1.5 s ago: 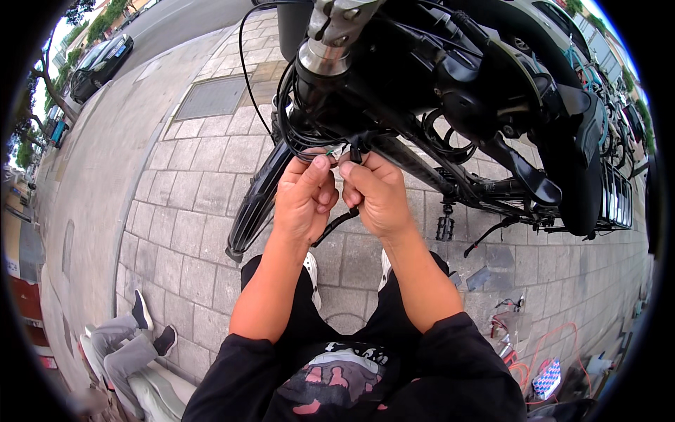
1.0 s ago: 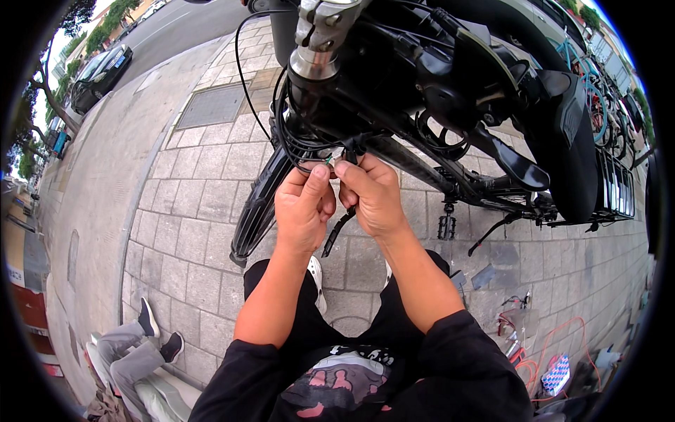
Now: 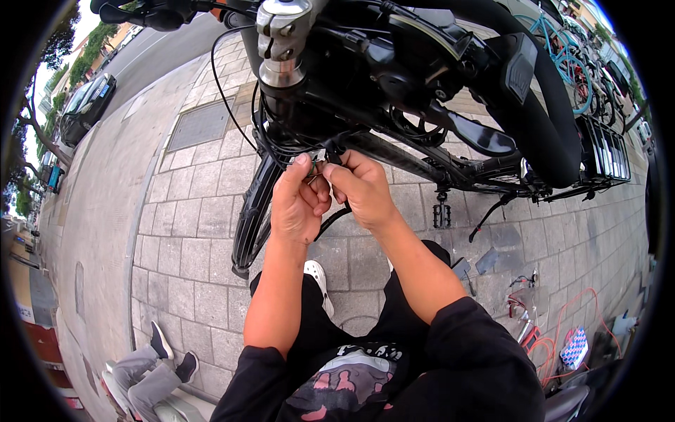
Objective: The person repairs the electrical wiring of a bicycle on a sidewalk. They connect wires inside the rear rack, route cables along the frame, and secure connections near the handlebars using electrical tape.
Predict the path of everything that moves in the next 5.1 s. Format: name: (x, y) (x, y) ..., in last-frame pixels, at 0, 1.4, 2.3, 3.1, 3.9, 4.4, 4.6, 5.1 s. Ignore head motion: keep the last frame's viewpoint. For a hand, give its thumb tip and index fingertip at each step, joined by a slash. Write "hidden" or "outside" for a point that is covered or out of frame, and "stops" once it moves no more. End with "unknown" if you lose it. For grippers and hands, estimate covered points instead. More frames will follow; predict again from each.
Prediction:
thin bicycle wires with connector: (315, 169) (315, 167) (307, 159) (295, 154) (276, 147) hidden hidden hidden
left hand: (298, 157)/(315, 166) (292, 160)/(310, 161) (285, 149)/(296, 161) (269, 154)/(286, 156) (275, 215)/(297, 216) (366, 252)/(356, 241) (366, 258)/(358, 245) (360, 248)/(352, 249)
right hand: (329, 167)/(326, 172) (328, 169)/(324, 172) (313, 164)/(306, 169) (302, 170)/(297, 166) (344, 196)/(349, 188) (370, 214)/(368, 208) (367, 228)/(369, 226) (365, 231)/(365, 226)

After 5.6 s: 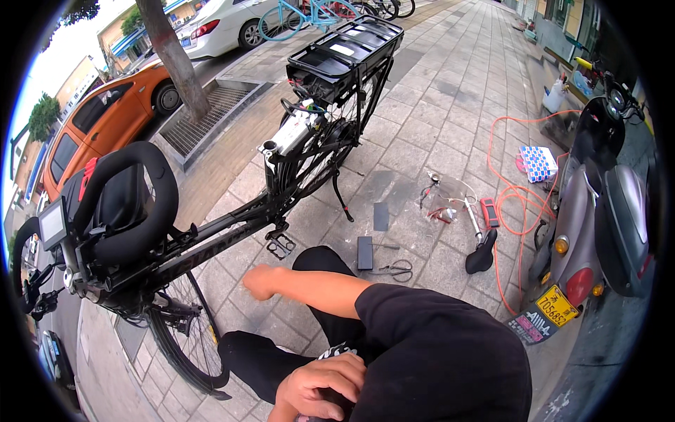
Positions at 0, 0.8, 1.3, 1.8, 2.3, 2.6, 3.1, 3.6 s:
right hand: (259, 291)/(261, 289) (253, 335)/(254, 334) (282, 401)/(283, 395) (321, 374)/(322, 368) (304, 360)/(304, 356) (289, 358)/(293, 351) (351, 301)/(359, 302) (395, 274)/(397, 280)

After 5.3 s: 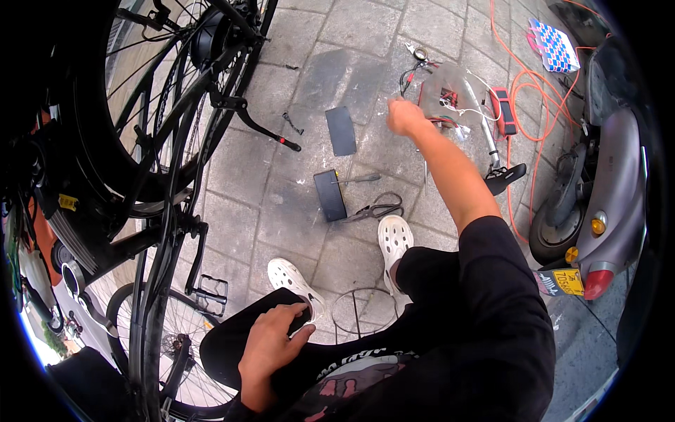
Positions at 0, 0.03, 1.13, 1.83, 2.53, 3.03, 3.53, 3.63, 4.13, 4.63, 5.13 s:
black electrical tape roll: (420, 55) (420, 55) (420, 55) (420, 55) (420, 55) (420, 55) (420, 55) (420, 55) (418, 53) (391, 59) (304, 152)
small shiny round roll: hidden hidden hidden hidden hidden (453, 77) (450, 90) hidden hidden hidden hidden
left hand: (311, 329)/(303, 307) (311, 329)/(304, 308) (302, 315)/(294, 295) (300, 316)/(293, 295) (306, 319)/(297, 297) (301, 331)/(292, 311) (306, 338)/(297, 319) (308, 336)/(299, 316) (297, 317)/(290, 300) (300, 319)/(291, 299) (302, 332)/(292, 313)
right hand: (393, 116)/(392, 109) (393, 114)/(392, 106) (377, 82)/(385, 69) (402, 28)/(402, 42) (438, 105)/(435, 102) (460, 70)/(457, 76) (458, 61)/(461, 65) (434, 51)/(437, 51) (403, 70)/(406, 61) (391, 56)/(391, 52) (326, 117)/(298, 109)

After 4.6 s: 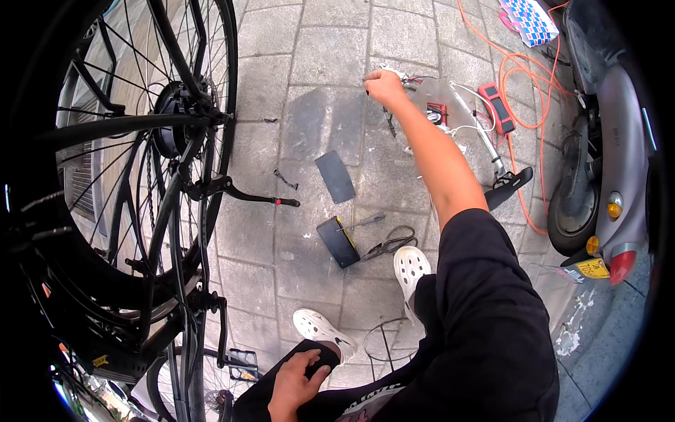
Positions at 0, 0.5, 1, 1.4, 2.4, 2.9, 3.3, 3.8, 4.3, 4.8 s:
black electrical tape roll: (370, 87) (287, 225) outside outside outside outside outside outside outside outside
left hand: (327, 370)/(317, 353) (330, 386)/(317, 371) outside outside outside outside outside outside outside outside
right hand: (370, 83)/(369, 78) (299, 227)/(269, 218) outside outside outside outside outside outside outside outside

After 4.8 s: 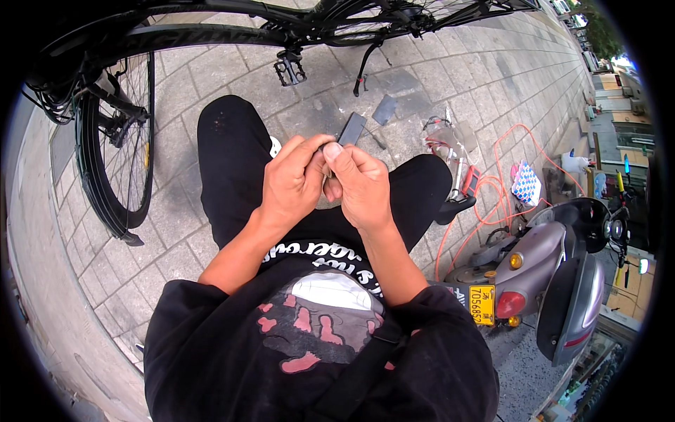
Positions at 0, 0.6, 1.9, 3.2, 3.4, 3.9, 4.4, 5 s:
black electrical tape roll: (324, 152) (322, 157) (317, 161) (318, 167) (321, 165) (317, 160) (317, 162) (319, 168)
left hand: (318, 153)/(328, 138) (318, 175)/(324, 151) (324, 184)/(326, 164) (327, 187)/(330, 171) (328, 185)/(329, 169) (323, 182)/(325, 163) (326, 184)/(326, 166) (322, 190)/(327, 171)
right hand: (332, 154)/(323, 167) (337, 158)/(325, 167) (343, 168)/(343, 161) (343, 172)/(343, 166) (345, 171)/(343, 163) (342, 171)/(345, 163) (343, 174)/(348, 161) (342, 180)/(350, 173)

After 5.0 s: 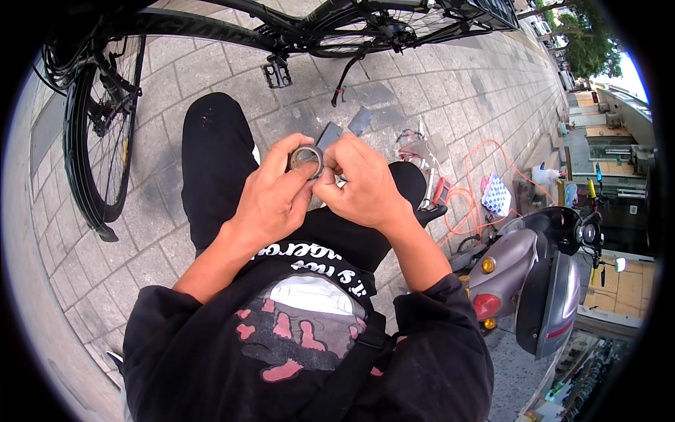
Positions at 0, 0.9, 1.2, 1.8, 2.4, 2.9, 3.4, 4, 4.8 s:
black electrical tape roll: (306, 161) (301, 160) (307, 165) (299, 184) (292, 131) (326, 120) (283, 132) (188, 148) (162, 179)
left hand: (307, 184)/(313, 165) (312, 181)/(311, 164) (312, 184)/(311, 175) (279, 180)/(289, 197) (203, 155)/(233, 130) (236, 186)/(242, 189) (213, 163)/(216, 164) (229, 205)/(230, 203) (134, 208)/(131, 185)
right hand: (326, 174)/(336, 166) (327, 167)/(328, 154) (326, 165)/(329, 165) (331, 156)/(326, 170) (305, 143)/(291, 134) (330, 126)/(322, 125) (289, 137)/(288, 133) (192, 160)/(192, 150) (160, 209)/(169, 152)

